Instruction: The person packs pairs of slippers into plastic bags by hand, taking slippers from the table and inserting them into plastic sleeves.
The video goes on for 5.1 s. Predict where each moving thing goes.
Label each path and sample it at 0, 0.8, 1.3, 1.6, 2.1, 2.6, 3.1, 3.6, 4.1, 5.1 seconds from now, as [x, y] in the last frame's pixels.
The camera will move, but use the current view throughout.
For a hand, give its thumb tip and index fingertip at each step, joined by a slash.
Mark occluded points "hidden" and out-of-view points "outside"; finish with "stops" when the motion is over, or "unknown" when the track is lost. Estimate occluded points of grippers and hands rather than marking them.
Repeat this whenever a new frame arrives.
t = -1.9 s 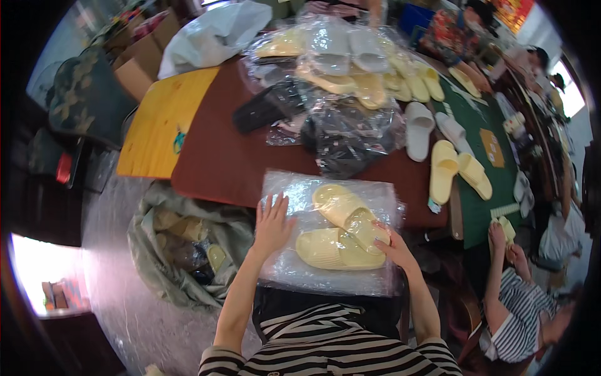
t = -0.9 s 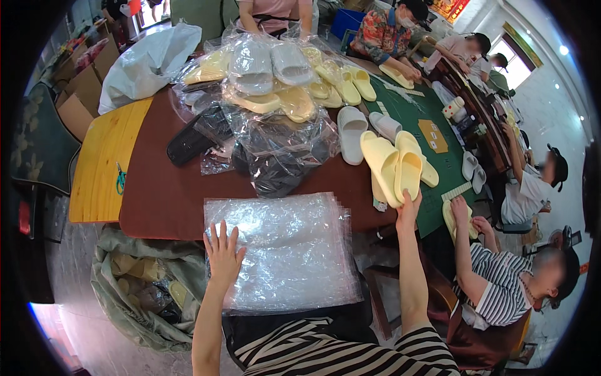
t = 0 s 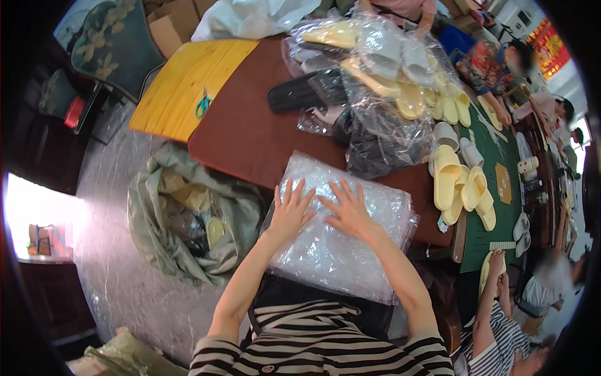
pair of black slippers: [387, 146] [387, 146] [387, 146] [387, 146] [387, 146] [385, 148] [386, 150] [343, 212] [339, 218] [345, 228]
clear plastic bag: [387, 144] [387, 144] [387, 144] [387, 144] [387, 144] [386, 145] [386, 146] [344, 206] [341, 211] [347, 225]
left hand: [314, 214]/[313, 190] [282, 215]/[269, 197] [282, 216]/[274, 201] [275, 223]/[271, 203] [316, 201]/[321, 189] [321, 205]/[323, 189] [323, 206]/[329, 185] [288, 173]/[301, 179] [298, 192]/[298, 185] [291, 180]/[301, 177]
right hand: [327, 220]/[322, 197] [327, 220]/[325, 195] [391, 244]/[410, 230] [383, 247]/[406, 230] [402, 234]/[417, 217] [382, 157]/[392, 151] [403, 133]/[407, 140] [361, 226]/[368, 225] [394, 207]/[395, 198] [376, 250]/[393, 211]

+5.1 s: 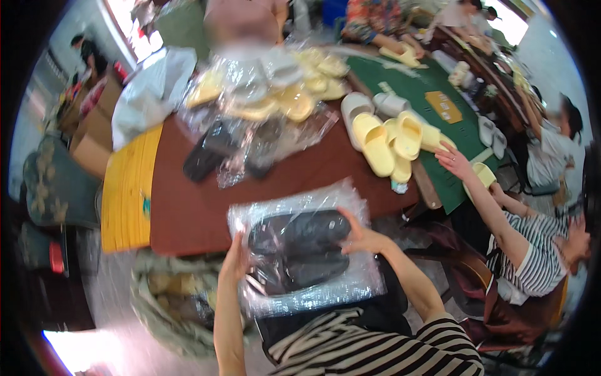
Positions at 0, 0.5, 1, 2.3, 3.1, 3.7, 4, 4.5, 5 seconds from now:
pair of black slippers: [299, 249] [302, 248] [313, 244] [313, 240] [323, 242] [406, 220] [419, 178] [409, 147] [408, 140]
left hand: [238, 233]/[248, 224] [241, 227]/[254, 221] [245, 228]/[246, 225] [247, 273]/[244, 260] [260, 243]/[252, 226] [266, 244]/[259, 226] unknown
right hand: [343, 251]/[339, 208] [352, 254]/[346, 240] [361, 254]/[358, 243] [360, 259]/[358, 247] [366, 246]/[361, 235] [438, 242]/[441, 232] [442, 212]/[447, 202] [421, 171]/[427, 165] [431, 169]/[448, 163]

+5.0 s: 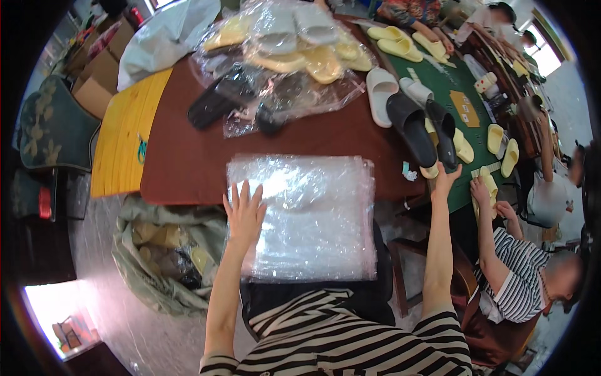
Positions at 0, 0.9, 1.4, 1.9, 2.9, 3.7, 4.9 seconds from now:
pair of yellow slippers: [296, 63] [296, 63] [296, 63] [296, 63] [296, 63] [296, 63] [282, 135]
clear plastic bag: [302, 77] [302, 77] [302, 77] [302, 77] [302, 77] [302, 77] [285, 120]
left hand: [265, 206]/[260, 187] [234, 224]/[231, 208] [236, 230]/[228, 213] [263, 205]/[260, 188] [268, 193]/[258, 174] [268, 193]/[263, 177] [244, 179]/[266, 175]
right hand: [441, 164]/[458, 162] [361, 213]/[369, 193] [363, 211]/[377, 189] [364, 208]/[368, 188] [310, 211]/[300, 192] [249, 109]/[253, 87] [324, 64]/[302, 56]

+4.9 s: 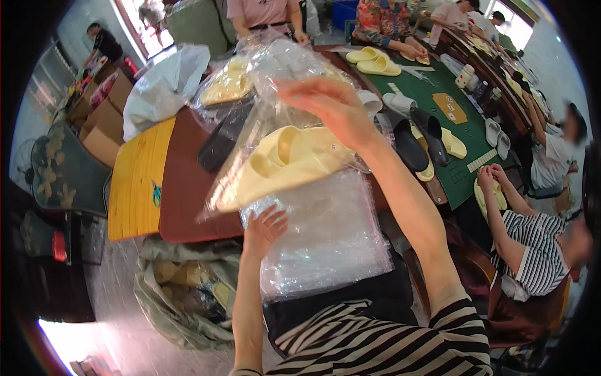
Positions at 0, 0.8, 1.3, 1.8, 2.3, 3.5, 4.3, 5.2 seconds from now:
pair of yellow slippers: [282, 164] [295, 233] [297, 234] [307, 230] [319, 228] [422, 168] [319, 226] [346, 204]
clear plastic bag: [282, 150] [307, 231] [308, 231] [312, 230] [312, 232] [311, 230] hidden hidden
left hand: [254, 210]/[274, 205] [261, 230]/[263, 229] [264, 232]/[258, 225] [257, 233]/[254, 226] [251, 245]/[240, 230] [282, 232]/[267, 212] [268, 230]/[262, 212] [280, 227]/[272, 211]
right hand: [303, 98]/[285, 94] [361, 235]/[350, 231] [330, 227]/[339, 212] [343, 222]/[343, 199] [351, 223]/[351, 218] [458, 193]/[458, 188] [353, 223]/[352, 215] [379, 212]/[385, 205]

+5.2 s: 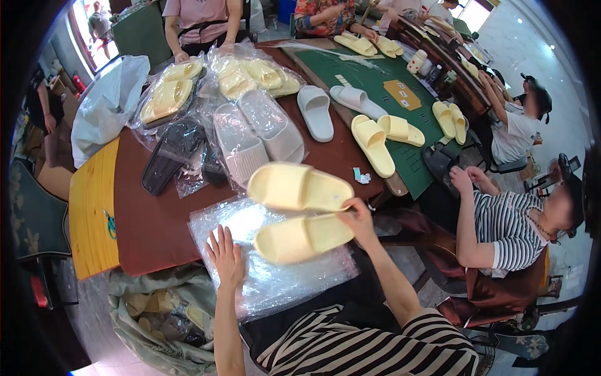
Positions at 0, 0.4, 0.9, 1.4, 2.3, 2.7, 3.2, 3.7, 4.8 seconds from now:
pair of yellow slippers: [300, 211] [378, 129] [364, 130] stops
pair of light grey slippers: [257, 136] [257, 136] [257, 136] [250, 125] [256, 243] [259, 241] [261, 245] [259, 241] [265, 243]
clear plastic bag: [257, 133] [257, 133] [257, 133] [248, 123] [260, 241] [265, 239] [266, 243] stops
left hand: [236, 245]/[226, 228] [243, 249]/[229, 227] [244, 250]/[227, 228] [250, 249]/[231, 228] [219, 263]/[222, 253] [217, 265]/[218, 256] [213, 265]/[216, 261] [218, 265]/[221, 259] [220, 263]/[225, 259]
right hand: [337, 215]/[343, 207] [387, 148]/[393, 144] [294, 153]/[288, 140] [259, 134]/[258, 125] [282, 223]/[287, 222] [315, 217]/[322, 207] [299, 231]/[308, 227] [332, 232]/[325, 235] [335, 217]/[320, 217]

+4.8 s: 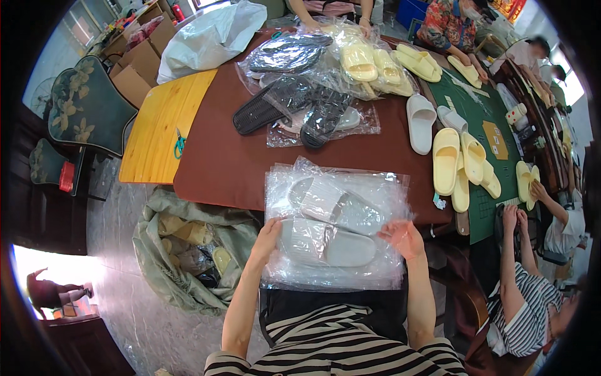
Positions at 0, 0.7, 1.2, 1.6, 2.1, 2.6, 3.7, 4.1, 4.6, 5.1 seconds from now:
pair of light grey slippers: [333, 223] [331, 221] [332, 219] [336, 221] [353, 222] [438, 207] [456, 144] stops
left hand: [278, 223]/[283, 222] [275, 221]/[282, 218] [266, 227]/[273, 226] [279, 214]/[278, 201] [288, 212]/[282, 192] [282, 213]/[281, 190] [298, 213]/[295, 189] [304, 220]/[291, 194] [294, 215]/[291, 195] [287, 220]/[269, 196]
right hand: [407, 227]/[394, 221] [373, 231]/[378, 205] [370, 228]/[371, 218] [368, 227]/[366, 215] [385, 235]/[386, 223] [454, 241]/[459, 235] [470, 176]/[482, 170] [350, 238]/[346, 215] [317, 266]/[301, 250] [343, 188]/[335, 170]

